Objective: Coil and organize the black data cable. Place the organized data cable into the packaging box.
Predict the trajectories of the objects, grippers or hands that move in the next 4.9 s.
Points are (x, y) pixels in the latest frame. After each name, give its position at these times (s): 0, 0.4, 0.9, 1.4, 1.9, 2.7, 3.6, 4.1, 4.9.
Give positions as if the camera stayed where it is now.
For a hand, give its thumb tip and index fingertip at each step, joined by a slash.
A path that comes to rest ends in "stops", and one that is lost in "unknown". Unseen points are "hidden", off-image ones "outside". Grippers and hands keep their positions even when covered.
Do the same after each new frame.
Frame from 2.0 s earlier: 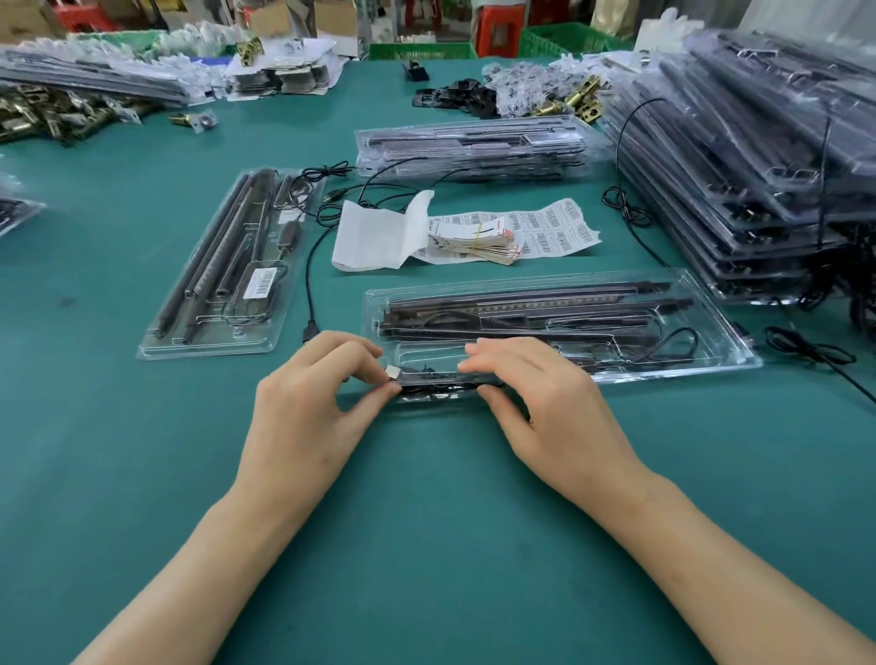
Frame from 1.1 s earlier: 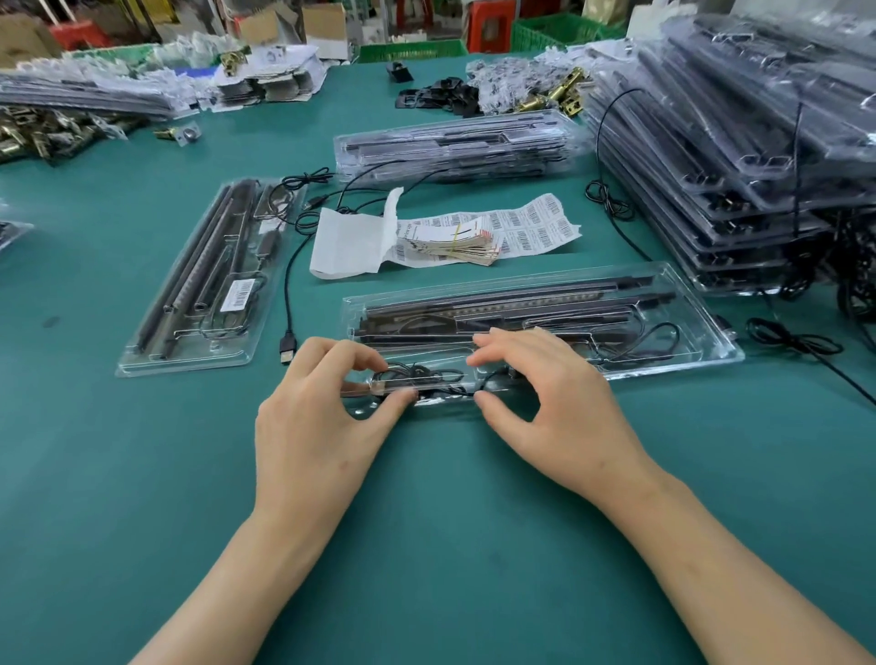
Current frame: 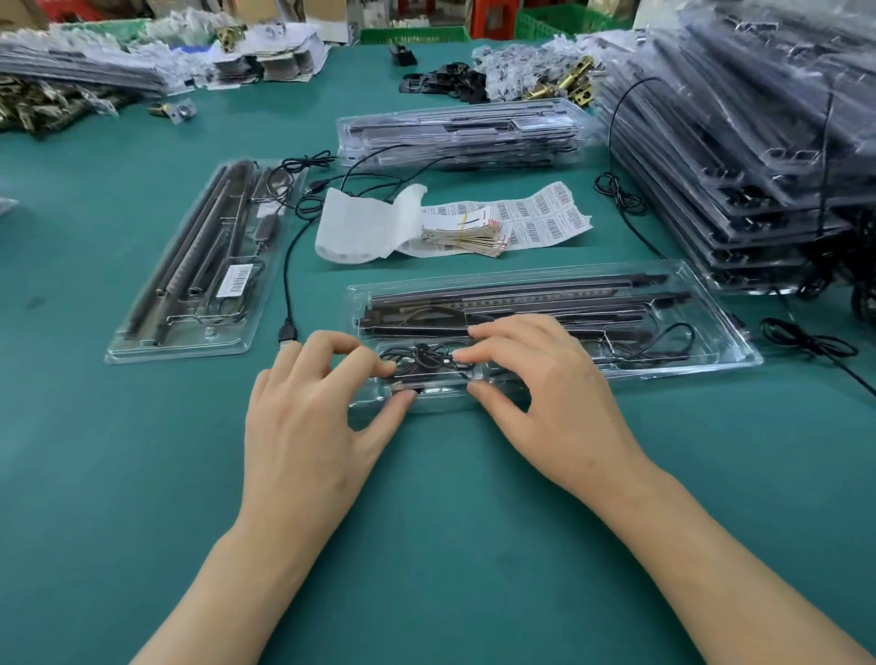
white folded instruction card: hidden hidden hidden hidden hidden (478, 221) (477, 222) (512, 223) (523, 416)
left hand: (399, 385)/(377, 380) (403, 395)/(400, 371) (390, 413)/(412, 379) (359, 408)/(361, 405) (369, 401)/(361, 405) (495, 225)/(494, 223) (495, 242)/(495, 225) (494, 248)/(497, 223) (519, 405)/(523, 392)
right hand: (477, 386)/(466, 359) (471, 403)/(447, 355) (464, 405)/(438, 365) (455, 404)/(441, 355) (481, 224)/(481, 193) (491, 234)/(497, 225) (497, 212)/(492, 215) (553, 207)/(550, 214) (580, 386)/(577, 379)

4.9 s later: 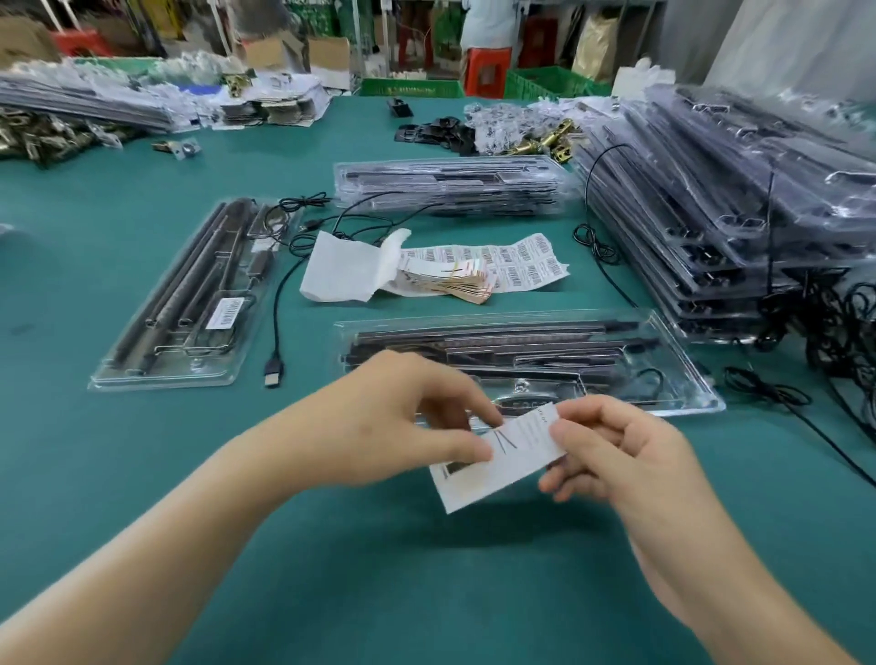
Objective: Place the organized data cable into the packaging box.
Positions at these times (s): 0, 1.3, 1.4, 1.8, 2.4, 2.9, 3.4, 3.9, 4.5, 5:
white folded instruction card: (498, 457) (388, 454) (387, 449) (375, 457) (361, 457) (369, 447) (355, 461) (343, 476) (249, 434) (285, 448)
left hand: (493, 447)/(498, 434) (364, 427)/(367, 404) (363, 427)/(366, 404) (359, 423)/(365, 401) (359, 423)/(366, 399) (361, 435)/(366, 404) (354, 484)/(320, 454) (339, 503)/(354, 465) (247, 423)/(261, 417) (292, 435)/(297, 412)
right hand: (553, 429)/(549, 422) (412, 439)/(390, 459) (412, 435)/(392, 452) (398, 441)/(388, 445) (389, 434)/(375, 440) (405, 434)/(384, 457) (394, 443)/(375, 469) (400, 436)/(391, 466) (434, 405)/(433, 387) (415, 431)/(432, 396)

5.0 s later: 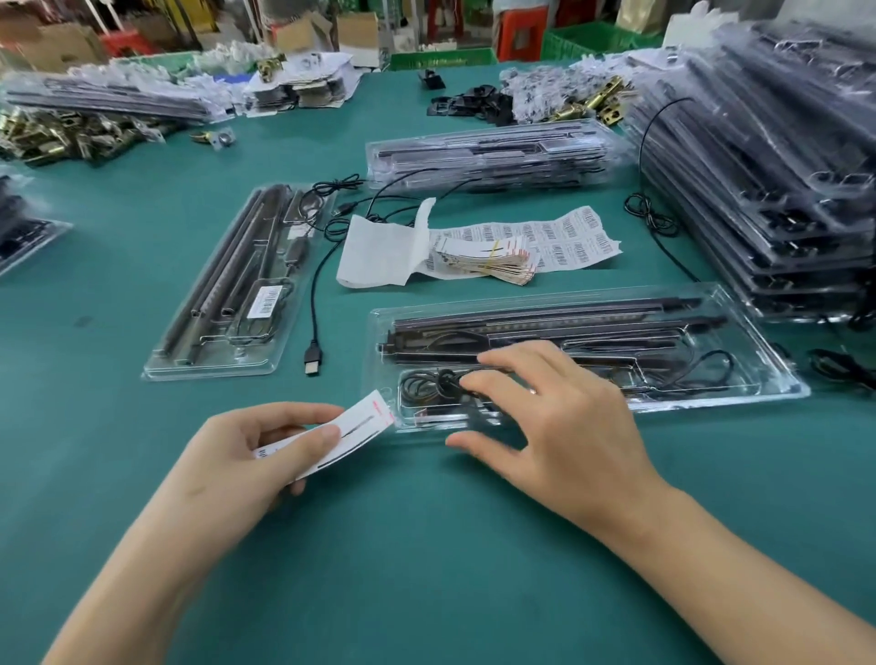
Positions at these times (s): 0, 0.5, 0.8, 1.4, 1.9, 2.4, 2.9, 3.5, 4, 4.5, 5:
white folded instruction card: (327, 437) (386, 470) (398, 449) (398, 443) (404, 438) (405, 427) (399, 436) (362, 451) (403, 459) (403, 469) (403, 469)
left hand: (333, 425)/(338, 402) (386, 456)/(394, 436) (395, 434)/(404, 413) (397, 427)/(387, 413) (403, 417)/(373, 395) (413, 414)/(348, 369) (423, 467)/(356, 404) (366, 482)/(343, 417) (414, 479)/(418, 429) (447, 490)/(456, 407) (455, 492)/(457, 395)
right hand: (459, 422)/(475, 385) (465, 397)/(486, 410) (466, 397)/(487, 411) (466, 394)/(486, 405) (466, 392)/(489, 409) (467, 392)/(487, 408) (468, 399)/(485, 409) (471, 393)/(487, 408) (469, 394)/(487, 404) stops

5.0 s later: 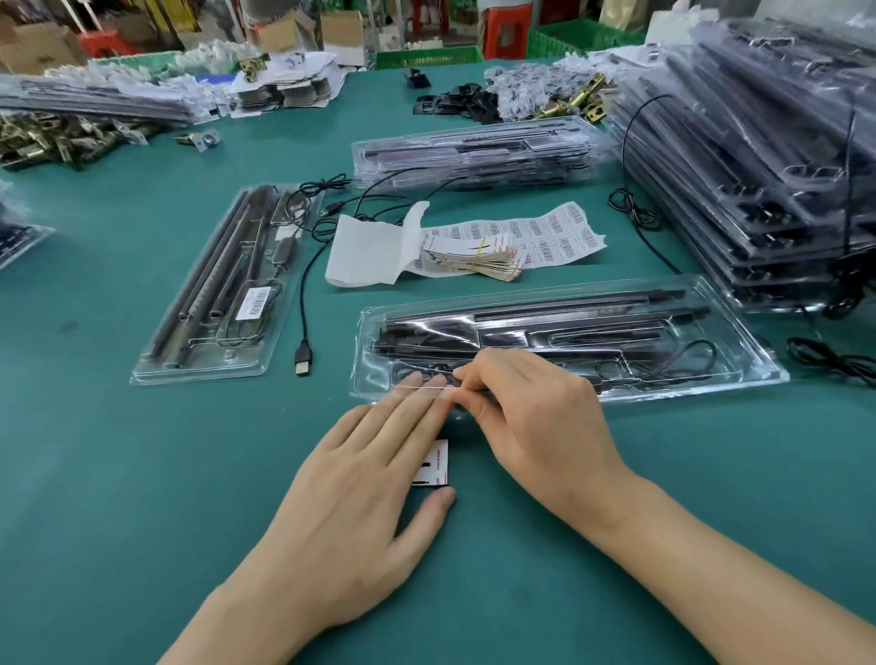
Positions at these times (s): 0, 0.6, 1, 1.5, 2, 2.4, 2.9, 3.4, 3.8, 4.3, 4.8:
white folded instruction card: (397, 465) (397, 465) (390, 466) (331, 452) (323, 452) (302, 458) (347, 408) (341, 416) (339, 411) (342, 424) (339, 420)
left hand: (447, 486)/(447, 391) (435, 492)/(441, 413) (376, 490)/(377, 468) (300, 452)/(312, 447) (320, 439)/(337, 443) (307, 434)/(318, 441) (347, 391)/(356, 385) (363, 448)/(350, 423) (345, 429)/(355, 416) (360, 437)/(366, 428) (358, 433)/(373, 422)

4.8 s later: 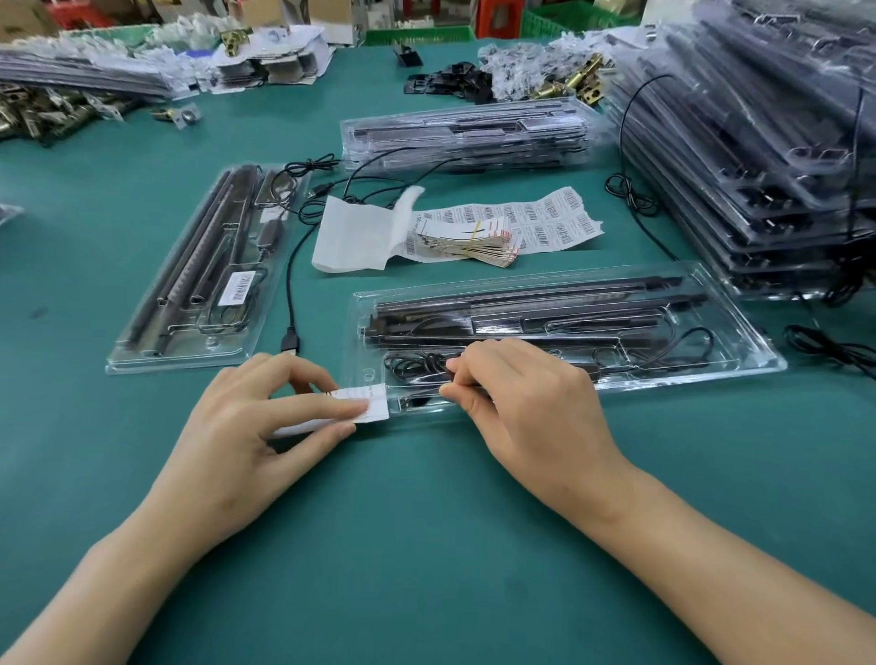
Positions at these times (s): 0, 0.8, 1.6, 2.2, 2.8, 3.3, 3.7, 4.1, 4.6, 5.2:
clear plastic blister package: (560, 329) (562, 327) (563, 329) (565, 326) (556, 331) (556, 331) (547, 332) (544, 329) (535, 327) (535, 328)
white folded instruction card: (328, 410) (349, 394) (361, 402) (384, 411) (398, 425) (420, 440) (418, 440) (419, 429) stops
left hand: (348, 423)/(364, 412) (380, 399)/(317, 378) (350, 442)/(350, 402) (365, 452)/(361, 405) (376, 474)/(381, 428) (412, 402)/(429, 354) (420, 389)/(419, 375) (417, 383)/(404, 382) (417, 391)/(402, 393) (415, 395)/(408, 382)
right hand: (452, 377)/(472, 389) (459, 370)/(476, 383) (458, 372)/(477, 382) (458, 371)/(477, 384) (446, 445)/(439, 467) (458, 419)/(429, 421) (450, 407)/(429, 411) (442, 396)/(427, 404) (446, 391)/(446, 420) (463, 413)/(465, 409)

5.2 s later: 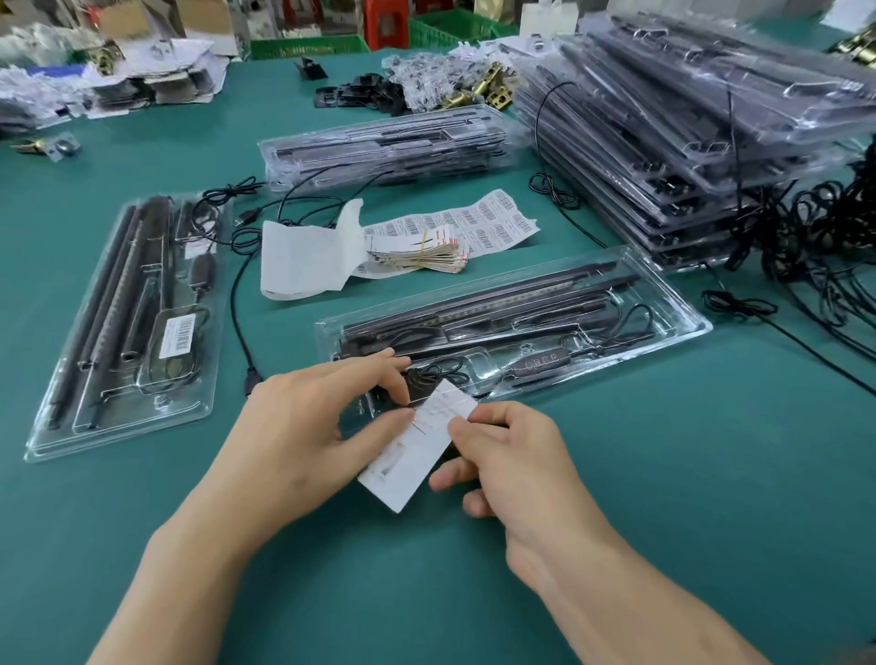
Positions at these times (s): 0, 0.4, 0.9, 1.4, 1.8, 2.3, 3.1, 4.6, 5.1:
clear plastic blister package: (511, 329) (508, 330) (507, 333) (509, 334) (514, 333) (528, 326) (536, 322) (533, 323) (527, 329)
white folded instruction card: (418, 444) (423, 434) (421, 422) (413, 408) (404, 412) (400, 409) (394, 410) (424, 419) (467, 426)
left hand: (409, 415)/(399, 403) (412, 409)/(393, 408) (408, 416)/(397, 414) (416, 408)/(399, 406) (407, 444)/(401, 406) (367, 435)/(362, 431) (376, 452)/(332, 394) (438, 454)/(429, 395) (441, 458)/(433, 392)
right hand: (453, 423)/(454, 418) (450, 414)/(455, 413) (446, 426)/(465, 403) (438, 516)/(428, 441) (437, 540)/(429, 462) (467, 405)/(466, 375) (479, 370)/(489, 379) (469, 442)/(485, 411) (527, 440)/(507, 416)

